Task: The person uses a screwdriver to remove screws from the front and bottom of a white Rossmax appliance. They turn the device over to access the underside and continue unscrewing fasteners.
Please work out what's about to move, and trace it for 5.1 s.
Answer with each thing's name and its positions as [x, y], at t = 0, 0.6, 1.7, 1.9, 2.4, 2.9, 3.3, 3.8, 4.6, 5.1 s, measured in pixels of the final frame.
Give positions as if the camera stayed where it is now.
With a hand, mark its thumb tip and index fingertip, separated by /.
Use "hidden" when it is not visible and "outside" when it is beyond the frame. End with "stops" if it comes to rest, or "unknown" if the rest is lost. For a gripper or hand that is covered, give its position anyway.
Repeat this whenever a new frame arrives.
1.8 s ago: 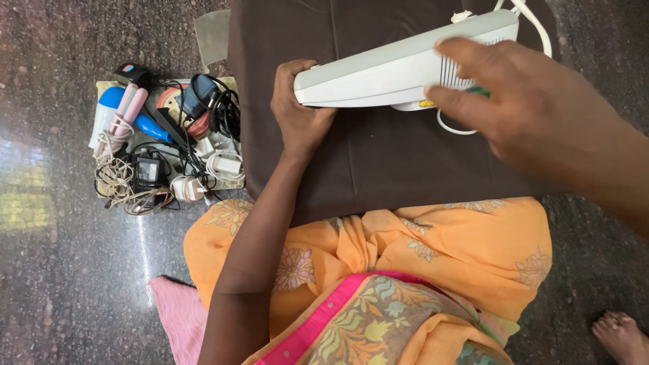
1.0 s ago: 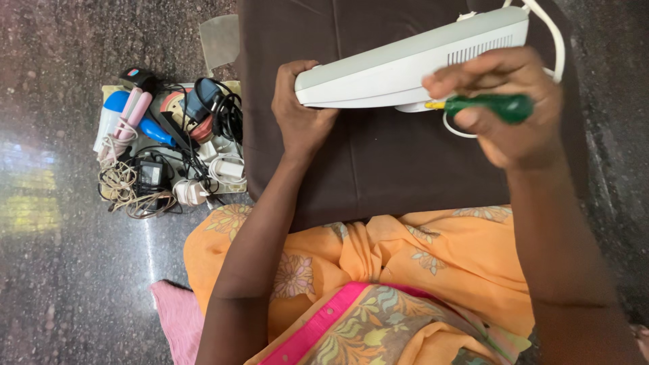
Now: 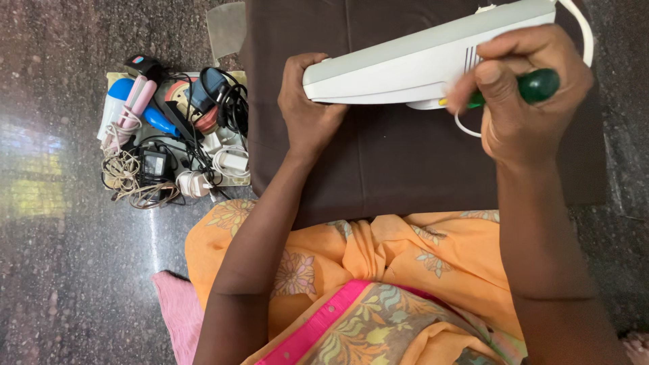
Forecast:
green-handled screwdriver with yellow shaft: [489, 95] [489, 95] [486, 103] [487, 104] [472, 105] [494, 91] [485, 105] [485, 97] [487, 102] [498, 96]
left hand: [353, 86]/[323, 62] [353, 86]/[322, 63] [351, 85]/[323, 63] [351, 86]/[323, 63] [350, 86]/[323, 64] [349, 94]/[326, 68] [349, 109]/[325, 57] [356, 123]/[339, 73] stops
right hand: [487, 85]/[496, 73] [461, 136]/[512, 97] [494, 115]/[502, 94] [490, 123]/[514, 99] [484, 131]/[484, 117] [490, 72]/[524, 59] [504, 131]/[504, 101] [493, 116]/[488, 95] [487, 111]/[511, 98] [530, 118]/[527, 100]

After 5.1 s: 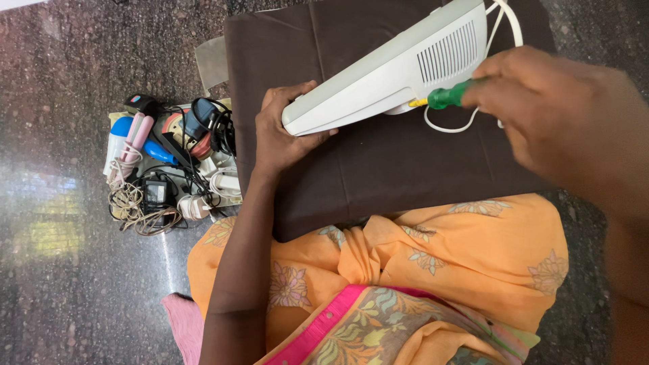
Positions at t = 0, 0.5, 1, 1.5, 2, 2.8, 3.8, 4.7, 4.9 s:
white and grey Rossmax appliance: [394, 75] [394, 75] [392, 75] [393, 76] [389, 78] [396, 97] [347, 55] [370, 68] [362, 69]
green-handled screwdriver with yellow shaft: [449, 96] [436, 90] [432, 102] [450, 103] outside [504, 17] outside [460, 10] [474, 11]
left hand: [335, 131]/[310, 88] [334, 131]/[310, 88] [335, 130]/[310, 88] [334, 129]/[308, 89] [332, 130]/[295, 81] [289, 94]/[300, 102] [282, 124]/[261, 66] [244, 103]/[291, 77] [243, 103]/[290, 75]
right hand: [482, 115]/[477, 97] [455, 115]/[434, 102] [435, 111]/[456, 73] [463, 123]/[479, 92] outside [527, 34]/[518, 25] [469, 2]/outside [479, 14]/[460, 12] [496, 27]/[484, 24]

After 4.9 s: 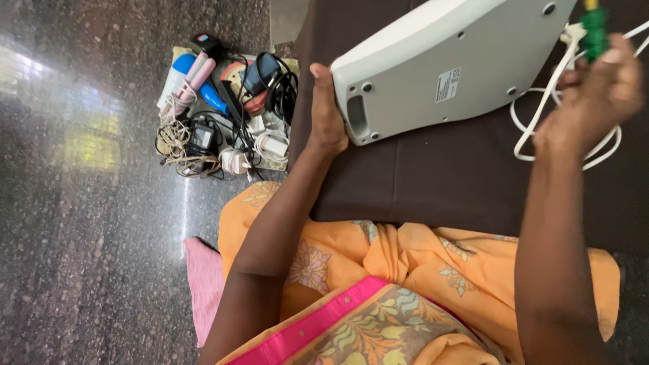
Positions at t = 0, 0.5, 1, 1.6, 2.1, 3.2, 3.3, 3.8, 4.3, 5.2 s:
white and grey Rossmax appliance: [448, 67] [433, 75] [438, 78] [442, 73] [448, 63] [450, 57] [450, 56] [450, 56] [463, 29] [453, 31]
green-handled screwdriver with yellow shaft: [594, 28] [438, 153] [413, 159] [395, 139] [386, 129] [391, 131] [383, 135] [397, 127] [396, 125] [398, 141]
left hand: [316, 76]/[367, 58] [314, 75]/[365, 66] [324, 81]/[375, 67] [329, 71]/[377, 64] [336, 71]/[379, 61] [334, 69]/[377, 63] [334, 69]/[377, 62] [336, 66]/[377, 60] [349, 35]/[382, 38] [325, 18]/[370, 19]
right hand: [616, 52]/[600, 46] [460, 174]/[476, 156] [433, 187]/[447, 171] [417, 185]/[420, 169] [399, 177]/[389, 151] [394, 176]/[404, 146] [398, 187]/[393, 162] [394, 158]/[415, 135] [424, 164]/[408, 150] [400, 143]/[397, 136]

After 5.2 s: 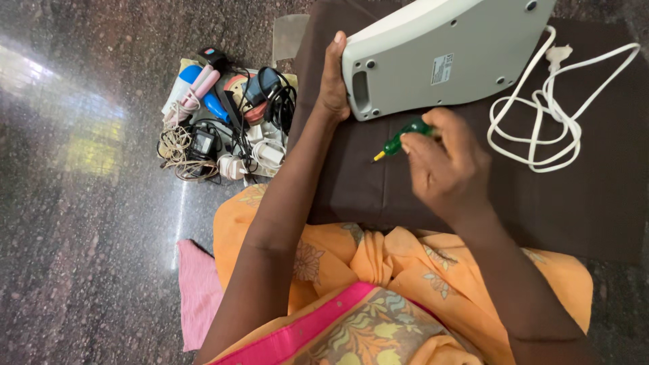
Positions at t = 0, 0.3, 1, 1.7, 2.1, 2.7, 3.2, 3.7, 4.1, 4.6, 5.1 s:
green-handled screwdriver with yellow shaft: [402, 140] [402, 151] [399, 94] [388, 92] [387, 86] [389, 89] [394, 92] [395, 93] [393, 94] [392, 103] [400, 101]
left hand: [337, 37]/[375, 42] [340, 38]/[378, 41] [344, 35]/[384, 36] [346, 35]/[387, 36] [348, 35]/[388, 37] [347, 36]/[386, 39] [345, 37]/[384, 38] [347, 36]/[386, 40] [349, 36]/[387, 38] stops
right hand: [403, 142]/[401, 134] [418, 167]/[420, 156] [422, 119]/[423, 106] [397, 114]/[412, 92] [404, 116]/[391, 101] [399, 122]/[403, 108] [399, 113]/[424, 104] [411, 112]/[428, 98] [408, 129]/[417, 112] [400, 130]/[410, 110] [415, 119]/[435, 107]

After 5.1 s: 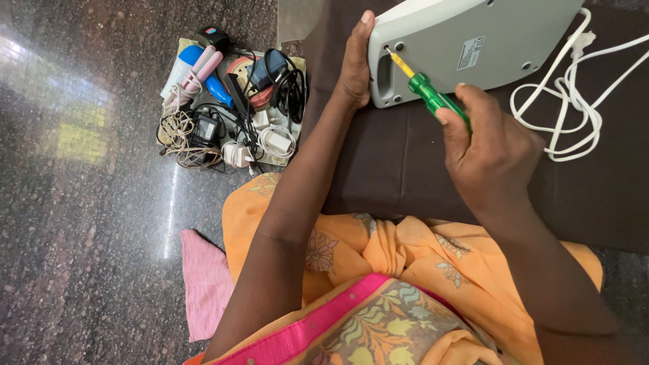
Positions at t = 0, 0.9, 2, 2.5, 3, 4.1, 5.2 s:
white and grey Rossmax appliance: [472, 42] [472, 43] [463, 56] [465, 56] [466, 55] [465, 55] [458, 57]
green-handled screwdriver with yellow shaft: [424, 89] [417, 91] [423, 140] [411, 139] [408, 140] [411, 137] [408, 143]
left hand: [366, 18]/[403, 23] [368, 17]/[406, 22] [357, 31]/[386, 39] [357, 32]/[387, 37] [361, 27]/[392, 37] [360, 27]/[388, 33] [356, 27]/[388, 29]
right hand: [440, 109]/[462, 96] [413, 125]/[435, 95] [424, 155]/[435, 139] [418, 143]/[418, 141] [413, 145]/[414, 134] [412, 150]/[421, 136] [404, 169]/[418, 135]

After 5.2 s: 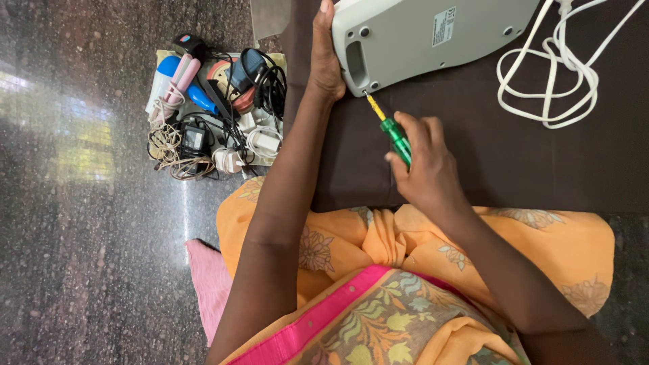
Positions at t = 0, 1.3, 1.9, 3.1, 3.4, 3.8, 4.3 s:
green-handled screwdriver with yellow shaft: [390, 129] [414, 142] [474, 114] [479, 92] [479, 99] [482, 94] [478, 97]
right hand: [390, 157]/[399, 120] [420, 158]/[426, 138] [473, 127]/[486, 114] [501, 99]/[508, 93] [490, 127]/[507, 97] [513, 96]/[512, 95] [505, 104]/[504, 99]

